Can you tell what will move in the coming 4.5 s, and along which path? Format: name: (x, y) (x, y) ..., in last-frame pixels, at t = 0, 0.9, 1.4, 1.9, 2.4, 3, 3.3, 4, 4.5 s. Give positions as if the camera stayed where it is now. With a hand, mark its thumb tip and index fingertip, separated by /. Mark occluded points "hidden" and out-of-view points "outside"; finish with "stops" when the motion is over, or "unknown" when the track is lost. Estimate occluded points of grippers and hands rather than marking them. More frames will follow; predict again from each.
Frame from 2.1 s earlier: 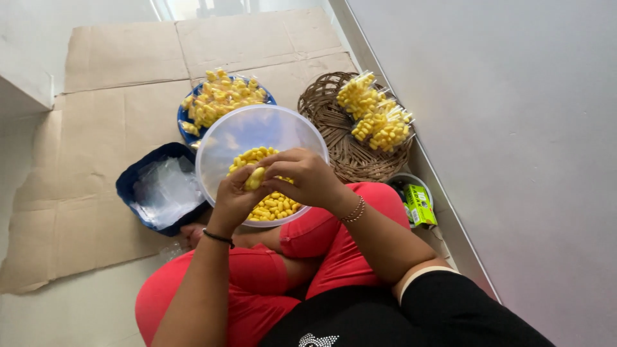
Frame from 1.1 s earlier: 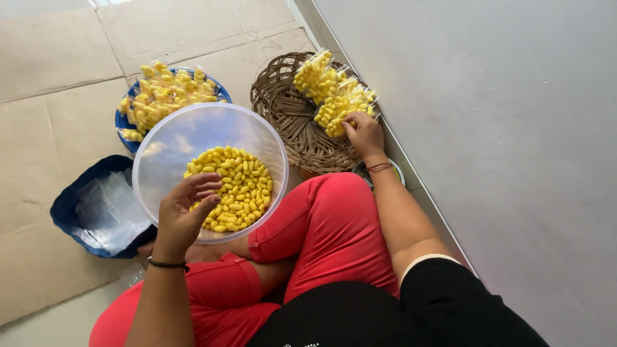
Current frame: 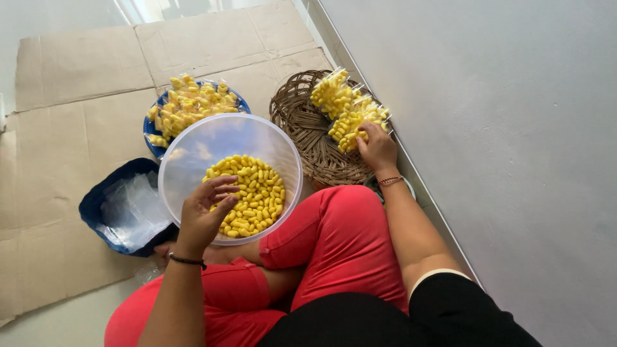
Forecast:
small clear plastic bag: hidden hidden (136, 198) (143, 196) (117, 190) (119, 195) (99, 203) (193, 186) (199, 175)
left hand: (238, 200)/(235, 180) (47, 202)/(47, 202) (157, 199)/(125, 193) (151, 199)/(145, 204) (121, 193)/(114, 204) (95, 193)/(102, 185) (64, 188)/(69, 192) (153, 182)/(118, 176) (207, 185)/(206, 177)
right hand: (357, 140)/(360, 131) (243, 236)/(242, 220) (244, 235)/(242, 217) (243, 236)/(242, 218) (243, 237)/(243, 219) (245, 238)/(245, 219) (246, 239)/(246, 220) (204, 182)/(205, 182) (213, 193)/(208, 191)

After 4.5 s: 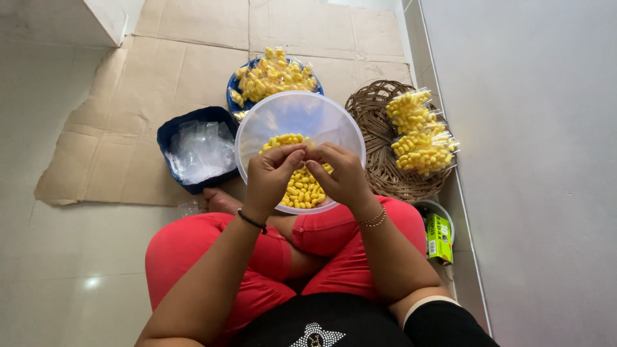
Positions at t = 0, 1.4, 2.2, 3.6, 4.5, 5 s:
small clear plastic bag: (301, 141) (317, 142) (318, 142) (326, 143) (324, 147) (304, 142)
left hand: (302, 153)/(303, 145) (315, 163)/(321, 148) (318, 163)/(321, 149) (310, 163)/(313, 148) (307, 162)/(312, 158) (274, 138)/(274, 146)
right hand: (308, 163)/(303, 159) (319, 159)/(321, 161) (321, 159)/(320, 160) (319, 158)/(313, 162) (318, 162)/(314, 167) (327, 147)/(324, 145)

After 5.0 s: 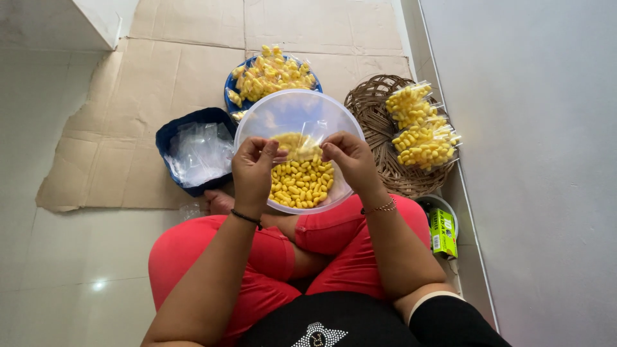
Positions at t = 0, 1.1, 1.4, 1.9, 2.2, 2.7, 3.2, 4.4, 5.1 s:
small clear plastic bag: (302, 143) (323, 140) (323, 141) (309, 144) (301, 147) (328, 144) stops
left hand: (271, 140)/(271, 148) (307, 160)/(311, 154) (305, 160)/(308, 157) (282, 148)/(279, 142) (314, 164)/(306, 153) (301, 163)/(307, 157) (310, 170)/(311, 161) (309, 172)/(311, 165) (310, 180)/(313, 173)
right hand: (325, 147)/(322, 145) (312, 165)/(313, 165) (310, 167)/(312, 167) (334, 139)/(331, 141) (316, 157)/(318, 155) (315, 165)/(311, 164) (318, 164)/(319, 172) (319, 167)/(322, 175) (319, 172)/(324, 179)

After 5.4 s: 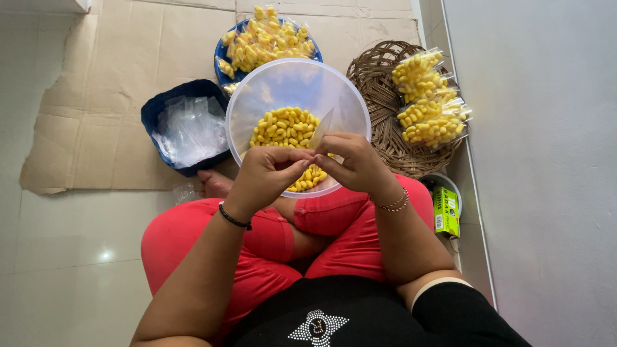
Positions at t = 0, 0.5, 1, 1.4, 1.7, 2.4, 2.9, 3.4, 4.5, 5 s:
small clear plastic bag: (325, 128) (328, 128) (328, 128) (328, 128) (328, 129) (327, 129) (329, 130) (330, 132) (314, 159) (310, 172)
left hand: (305, 166)/(310, 158) (306, 166)/(311, 159) (306, 165)/(311, 158) (305, 166)/(310, 159) (305, 165)/(311, 157) (305, 163)/(310, 157) (304, 163)/(310, 158) (307, 157)/(311, 156) (310, 133)/(314, 160) (309, 130)/(311, 157)
right hand: (317, 157)/(323, 165) (317, 157)/(323, 166) (318, 157)/(325, 166) (317, 159)/(324, 168) (316, 159)/(324, 166) (316, 158)/(323, 167) (316, 159)/(322, 167) (313, 159)/(312, 157) (310, 153)/(316, 156) (306, 158)/(319, 161)

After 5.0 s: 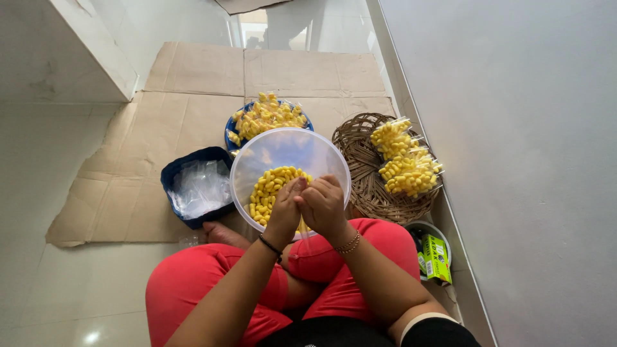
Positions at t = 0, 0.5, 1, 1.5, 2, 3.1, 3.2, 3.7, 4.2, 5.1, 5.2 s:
small clear plastic bag: (302, 207) (303, 204) (303, 193) (302, 190) (295, 195) (299, 204) (306, 198) (298, 206) (313, 194) (299, 189) (301, 192)
left hand: (299, 173)/(302, 194) (300, 171)/(304, 194) (284, 168)/(295, 187) (287, 170)/(293, 177) (293, 178)/(300, 192) (298, 178)/(304, 199) (299, 180)/(306, 200) (294, 180)/(301, 201) (307, 190)/(307, 175) (288, 174)/(287, 186) (293, 176)/(290, 185)
right hand: (298, 195)/(310, 200) (298, 187)/(308, 194) (305, 170)/(313, 177) (313, 172)/(309, 179) (296, 188)/(302, 194) (300, 196)/(304, 201) (305, 187)/(308, 194) (296, 195)/(301, 200) (319, 181)/(319, 183) (320, 184)/(312, 181) (317, 187)/(311, 181)

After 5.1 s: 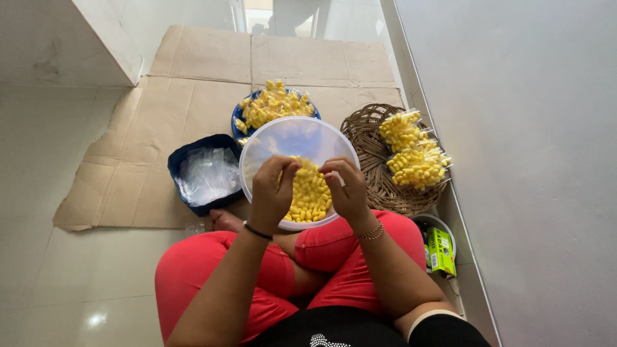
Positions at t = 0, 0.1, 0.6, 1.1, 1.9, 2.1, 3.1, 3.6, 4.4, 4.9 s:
small clear plastic bag: (308, 178) (310, 181) (310, 174) (317, 163) (320, 165) (319, 166) (209, 170) hidden hidden hidden
small clear plastic bag: hidden hidden hidden hidden hidden hidden hidden hidden (218, 161) (208, 153)
left hand: (297, 162)/(296, 175) (302, 165)/(299, 174) (309, 170)/(302, 174) (313, 177)/(316, 164) (320, 179)/(319, 167) (319, 181)/(318, 166) (204, 174)/(205, 173) (233, 155)/(234, 157) (207, 156)/(212, 157) (199, 157)/(196, 148)
right hand: (330, 174)/(321, 171) (326, 176)/(320, 170) (313, 171)/(315, 168) (321, 170)/(324, 166) (323, 169)/(325, 171) (321, 171)/(324, 171) (319, 170)/(318, 170) (315, 173)/(313, 174) stops

